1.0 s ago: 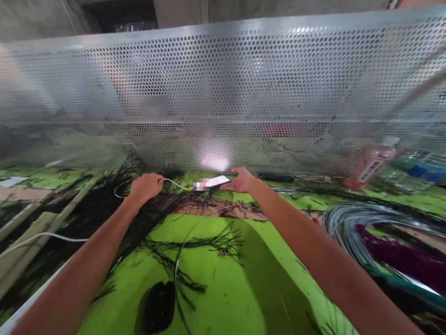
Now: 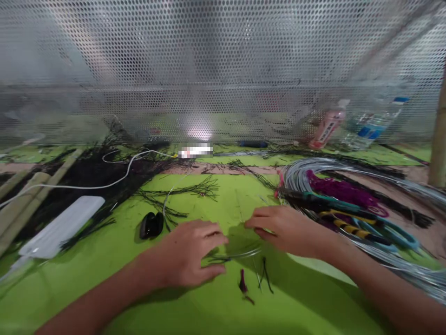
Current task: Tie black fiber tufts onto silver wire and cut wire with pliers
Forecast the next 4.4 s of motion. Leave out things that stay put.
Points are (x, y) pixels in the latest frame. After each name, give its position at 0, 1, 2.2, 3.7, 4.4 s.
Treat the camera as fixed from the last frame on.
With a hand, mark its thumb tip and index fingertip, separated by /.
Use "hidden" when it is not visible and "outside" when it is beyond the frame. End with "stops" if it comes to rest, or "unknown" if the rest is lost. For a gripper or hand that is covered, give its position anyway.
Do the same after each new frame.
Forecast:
long curved silver wire strands: (224, 259) (215, 238) (221, 234) (231, 207) (233, 183)
short thin silver wire: (240, 214) (246, 213) (245, 202) (233, 206) (233, 176)
left hand: (224, 265)/(226, 241) (210, 239)/(211, 241) (220, 234)/(219, 234) (227, 209)/(230, 220) (231, 185)/(233, 194)
right hand: (255, 225)/(246, 228) (249, 211)/(255, 223) (255, 202)/(261, 216) (234, 207)/(233, 206) (235, 199)/(230, 183)

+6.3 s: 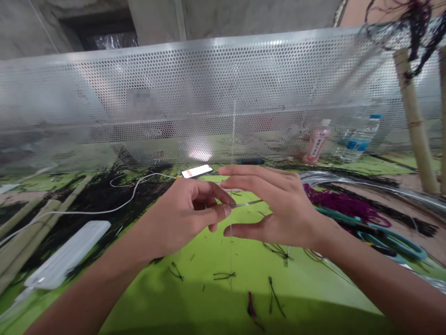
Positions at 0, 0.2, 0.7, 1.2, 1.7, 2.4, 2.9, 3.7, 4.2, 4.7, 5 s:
long curved silver wire strands: (237, 206) (235, 209) (236, 211) (240, 215) (246, 216) (247, 210) (245, 207) (235, 196) (232, 200) (237, 206) (237, 206)
short thin silver wire: (232, 200) (229, 204) (230, 211) (235, 205) (242, 201) (240, 194) (235, 192) (229, 201) (232, 203) (237, 203) (238, 203)
left hand: (231, 210)/(232, 212) (232, 215)/(233, 218) (228, 215)/(230, 219) (236, 221)/(235, 228) (245, 220)/(241, 231) (244, 211)/(242, 227) (242, 211)/(239, 220) (235, 199)/(240, 209) (230, 203)/(236, 213) (240, 209)/(241, 215) (238, 207)/(237, 219)
right hand: (224, 230)/(221, 188) (223, 233)/(220, 191) (223, 242)/(220, 197) (234, 210)/(227, 206) (237, 204)/(230, 197) (239, 191)/(226, 189) (236, 189)/(233, 194) (232, 223)/(228, 232) (236, 205)/(236, 212) (240, 211)/(247, 222) (241, 208)/(241, 217)

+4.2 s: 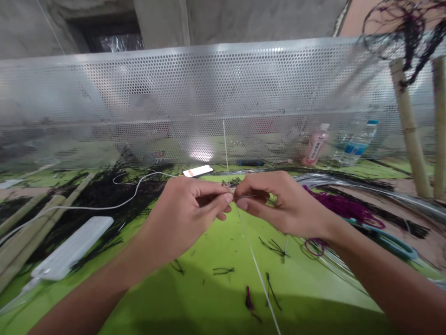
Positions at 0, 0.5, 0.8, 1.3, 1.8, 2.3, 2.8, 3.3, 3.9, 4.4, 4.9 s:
long curved silver wire strands: (233, 196) (238, 202) (237, 202) (239, 197) (246, 196) (244, 201) (244, 202) (247, 205) (243, 204) (245, 205) (242, 207)
short thin silver wire: (233, 199) (237, 200) (238, 200) (239, 200) (245, 199) (241, 204) (248, 205) (244, 204) (253, 205) (245, 206) (241, 210)
left hand: (231, 199)/(236, 209) (240, 206)/(241, 211) (239, 204)/(237, 215) (240, 197)/(241, 205) (245, 200)/(246, 200) (243, 197)/(244, 204) (245, 203)/(247, 203) (246, 203)/(247, 217) (235, 202)/(251, 196) (243, 207)/(248, 218) (240, 209)/(240, 216)
right hand: (237, 201)/(237, 208) (241, 207)/(247, 217) (241, 204)/(241, 213) (240, 205)/(243, 222) (244, 204)/(247, 217) (245, 214)/(246, 226) (252, 213)/(252, 224) (246, 217)/(253, 232) (252, 214)/(253, 224) (248, 218)/(248, 228) (248, 219)/(242, 224)

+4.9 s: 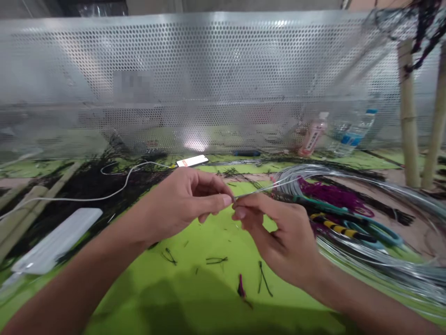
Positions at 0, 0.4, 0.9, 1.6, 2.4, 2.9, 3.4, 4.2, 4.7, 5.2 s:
long curved silver wire strands: (236, 198) (241, 191) (243, 198) (245, 201) (236, 198) (231, 196) (232, 198) (232, 196) (237, 192) (240, 193)
short thin silver wire: (234, 201) (238, 192) (239, 200) (237, 200) (236, 196) (231, 195) (232, 195) (232, 197) (239, 191) (242, 192)
left hand: (233, 200)/(233, 208) (239, 197)/(237, 198) (245, 205)/(237, 222) (241, 210)/(235, 220) (235, 204)/(225, 218) (228, 200)/(223, 215) (230, 204)/(228, 214) (227, 198)/(229, 213) (231, 193)/(234, 196) (230, 196)/(240, 196)
right hand: (242, 211)/(235, 215) (246, 197)/(238, 196) (244, 201)/(233, 193) (271, 201)/(287, 228) (238, 196)/(236, 208) (237, 193)/(229, 200) (234, 194)/(231, 202) (235, 209)/(229, 212) (245, 199)/(239, 197) (243, 205)/(244, 199)

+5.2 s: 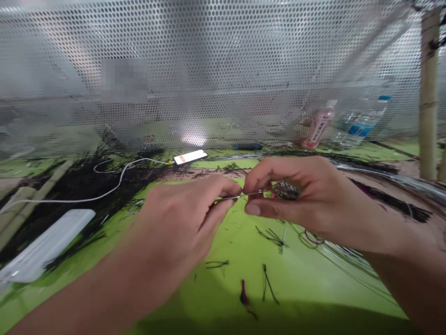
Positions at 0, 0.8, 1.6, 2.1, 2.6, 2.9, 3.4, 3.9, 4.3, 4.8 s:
long curved silver wire strands: (241, 195) (235, 201) (240, 212) (239, 205) (240, 200) (243, 197) (244, 195) (248, 203) (248, 207) (242, 206)
short thin silver wire: (243, 195) (240, 201) (241, 211) (236, 208) (240, 199) (242, 195) (242, 195) (246, 204) (247, 207) (243, 202)
left hand: (229, 199)/(240, 198) (219, 205)/(231, 202) (230, 212)/(236, 224) (230, 204)/(228, 221) (233, 199)/(234, 194) (228, 196)/(237, 194) (228, 196)/(235, 196) (232, 202)/(239, 205) (226, 209)/(231, 219) (233, 214)/(229, 222)
right hand: (244, 211)/(246, 203) (237, 207)/(249, 209) (246, 211)/(250, 224) (241, 210)/(241, 212) (245, 199)/(247, 206) (245, 202)/(247, 202) (250, 201)/(246, 203) (247, 209)/(258, 215) (259, 200)/(263, 226) (260, 212)/(268, 237)

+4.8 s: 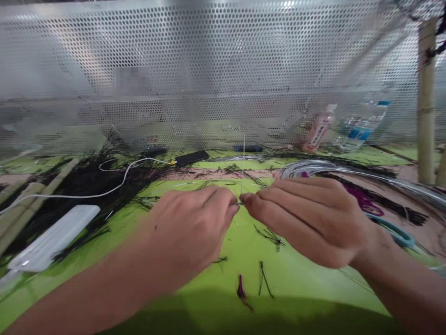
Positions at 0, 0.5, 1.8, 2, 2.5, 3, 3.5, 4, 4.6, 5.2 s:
long curved silver wire strands: (240, 202) (244, 202) (232, 196) (230, 196) (235, 197) (241, 209) (240, 209) (242, 204) (234, 201) (231, 202)
short thin silver wire: (241, 198) (241, 200) (231, 195) (236, 194) (235, 197) (240, 207) (237, 208) (240, 202) (232, 195) (228, 196)
left hand: (231, 209)/(228, 217) (240, 205)/(236, 231) (232, 197)/(228, 216) (229, 190)/(238, 208) (233, 196)/(232, 211) (236, 202)/(226, 229) (235, 206)/(228, 230) (239, 199)/(235, 212) (233, 196)/(233, 207) (228, 198)/(228, 209)
right hand: (256, 208)/(263, 231) (252, 199)/(247, 210) (242, 202)/(233, 209) (246, 193)/(237, 201) (245, 197)/(236, 202) (237, 222)/(245, 221) (241, 213)/(246, 219) (243, 203)/(254, 218) (236, 206)/(224, 201) (234, 202)/(233, 207)

